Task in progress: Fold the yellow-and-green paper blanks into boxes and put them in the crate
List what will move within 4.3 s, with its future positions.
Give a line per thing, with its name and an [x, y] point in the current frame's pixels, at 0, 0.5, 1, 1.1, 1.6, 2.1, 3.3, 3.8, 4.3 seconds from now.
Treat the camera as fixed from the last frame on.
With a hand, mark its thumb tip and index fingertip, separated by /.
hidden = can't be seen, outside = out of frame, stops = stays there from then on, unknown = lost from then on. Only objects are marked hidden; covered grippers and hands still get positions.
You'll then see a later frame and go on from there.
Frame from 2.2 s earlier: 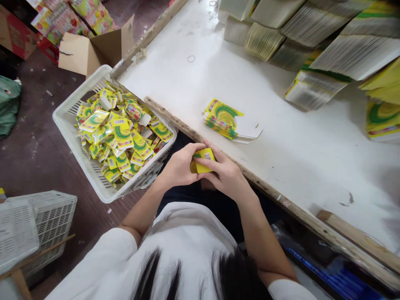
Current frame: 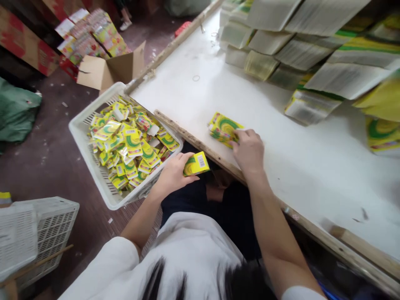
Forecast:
yellow-and-green paper box: [230, 130] [231, 133] [230, 133] [229, 134] [227, 132] [227, 132] [238, 132] [181, 159] [189, 163]
left hand: [199, 178]/[196, 156] [157, 131]/[139, 109] [146, 143]/[137, 133] [141, 139]/[135, 129] [126, 117]/[120, 107] [121, 127]/[110, 119] [151, 148]/[154, 144] [169, 148]/[187, 149] [201, 170]/[190, 156]
right hand: [233, 139]/[232, 133] [233, 146]/[237, 133] [231, 148]/[238, 134] [232, 148]/[237, 135] [231, 146]/[238, 134] [231, 146]/[237, 135] [238, 144]/[250, 129] [188, 178]/[192, 163] [195, 174]/[197, 168]

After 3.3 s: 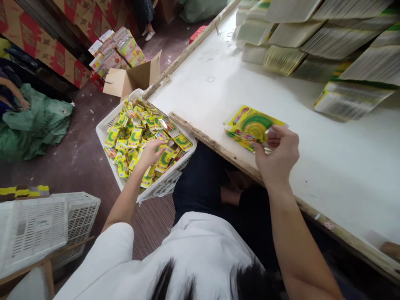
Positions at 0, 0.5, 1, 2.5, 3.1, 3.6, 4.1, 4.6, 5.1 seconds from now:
yellow-and-green paper box: [256, 129] [195, 157] [204, 161] [218, 172] [211, 169] [156, 138] hidden hidden hidden
yellow-and-green paper box: hidden [248, 129] [248, 129] [248, 129] [248, 129] [248, 129] [243, 127] [197, 153] [200, 153]
left hand: [166, 147]/[168, 144] [183, 145]/[202, 148] [215, 168]/[204, 155] [222, 188]/[217, 159] [216, 181]/[212, 163] [172, 146]/[147, 129] [196, 160]/[194, 149] [207, 154]/[210, 145] unknown
right hand: [256, 142]/[271, 127] [202, 176]/[207, 160] [210, 172]/[211, 166] [212, 180]/[216, 150] [216, 178]/[207, 173] [237, 151]/[241, 139] [249, 140]/[249, 130] [219, 159]/[220, 152] [202, 170]/[206, 160]

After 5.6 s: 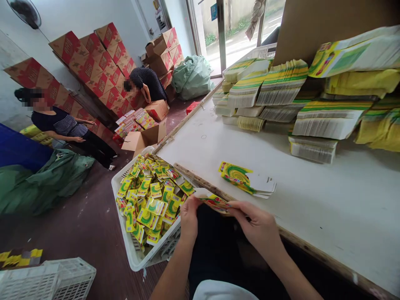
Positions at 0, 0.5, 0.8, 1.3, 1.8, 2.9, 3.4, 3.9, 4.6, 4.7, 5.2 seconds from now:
yellow-and-green paper box: [214, 202] [222, 214] [223, 217] [219, 213] [221, 219] [173, 191] [176, 205] stops
yellow-and-green paper box: [242, 178] [242, 178] [242, 178] [242, 178] [242, 178] [240, 175] [220, 187] [204, 200] [215, 208] [217, 210] [219, 210]
left hand: [191, 197]/[198, 196] [230, 233]/[218, 203] [230, 231]/[220, 206] [221, 225]/[211, 202] [221, 230]/[220, 208] [183, 196]/[164, 181] [222, 215]/[215, 195] [200, 204]/[207, 200] [224, 227]/[214, 198] [226, 226]/[212, 199] [228, 229]/[219, 205]
right hand: [229, 208]/[224, 208] [230, 212]/[233, 189] [221, 205]/[214, 197] [224, 216]/[211, 203] [223, 229]/[214, 218] [243, 184]/[244, 172] [231, 199]/[234, 186] [209, 219]/[211, 207] [219, 219]/[226, 191] [226, 214]/[231, 186] [217, 219]/[216, 190]

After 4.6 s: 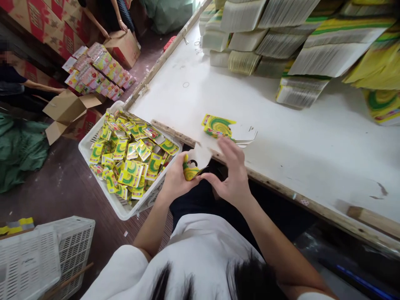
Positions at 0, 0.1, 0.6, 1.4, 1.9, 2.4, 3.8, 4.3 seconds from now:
yellow-and-green paper box: [195, 163] [198, 164] [200, 165] [199, 170] [178, 154] [144, 150] stops
yellow-and-green paper box: [224, 128] [224, 128] [224, 128] [224, 128] [224, 128] [219, 128] [203, 155] [204, 166]
left hand: [202, 177]/[193, 153] [204, 176]/[192, 153] [205, 179]/[198, 158] [204, 180]/[203, 161] [185, 161]/[173, 144] [185, 161]/[177, 147] [184, 169]/[173, 139] [212, 181]/[199, 161]
right hand: [199, 172]/[209, 143] [206, 166]/[213, 137] [197, 172]/[197, 144] [202, 177]/[196, 178] [208, 156]/[208, 140] [227, 139]/[224, 131] [217, 159]/[206, 159] [211, 165]/[199, 147]

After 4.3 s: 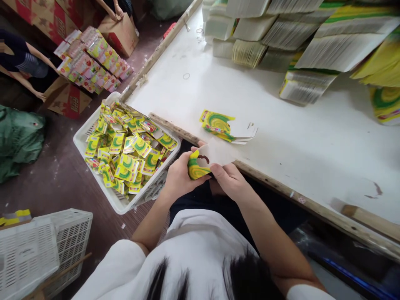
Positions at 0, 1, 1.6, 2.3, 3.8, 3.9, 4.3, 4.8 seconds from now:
yellow-and-green paper box: [203, 163] [196, 165] [199, 164] [198, 162] [145, 141] [143, 143] hidden hidden
yellow-and-green paper box: [223, 125] [223, 125] [223, 125] [223, 125] [219, 126] [215, 127] [177, 158] [192, 155]
left hand: [210, 177]/[198, 157] [206, 176]/[195, 151] [202, 176]/[198, 152] [201, 173]/[199, 152] [162, 145]/[137, 130] [184, 154]/[166, 134] [166, 150]/[186, 139] [189, 158]/[189, 149]
right hand: [210, 162]/[198, 143] [198, 171]/[187, 154] [201, 174]/[191, 175] [200, 171]/[191, 157] [226, 137]/[226, 128] [216, 140]/[225, 128] [185, 179]/[192, 160] [200, 165]/[202, 160]

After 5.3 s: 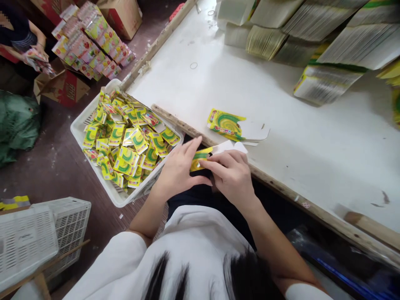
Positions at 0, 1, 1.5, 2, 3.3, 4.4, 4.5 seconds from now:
yellow-and-green paper box: [209, 156] [215, 165] [213, 164] [200, 168] [211, 162] [115, 134] [115, 134]
left hand: [213, 184]/[204, 140] [216, 174]/[210, 148] [215, 176]/[212, 156] [213, 172]/[201, 150] [201, 169]/[203, 155] [180, 151]/[169, 138] [180, 152]/[171, 139]
right hand: [209, 163]/[199, 165] [209, 161]/[204, 139] [211, 164]/[211, 137] [192, 184]/[189, 155] [210, 171]/[213, 159] [235, 135]/[233, 125] [235, 136]/[233, 126]

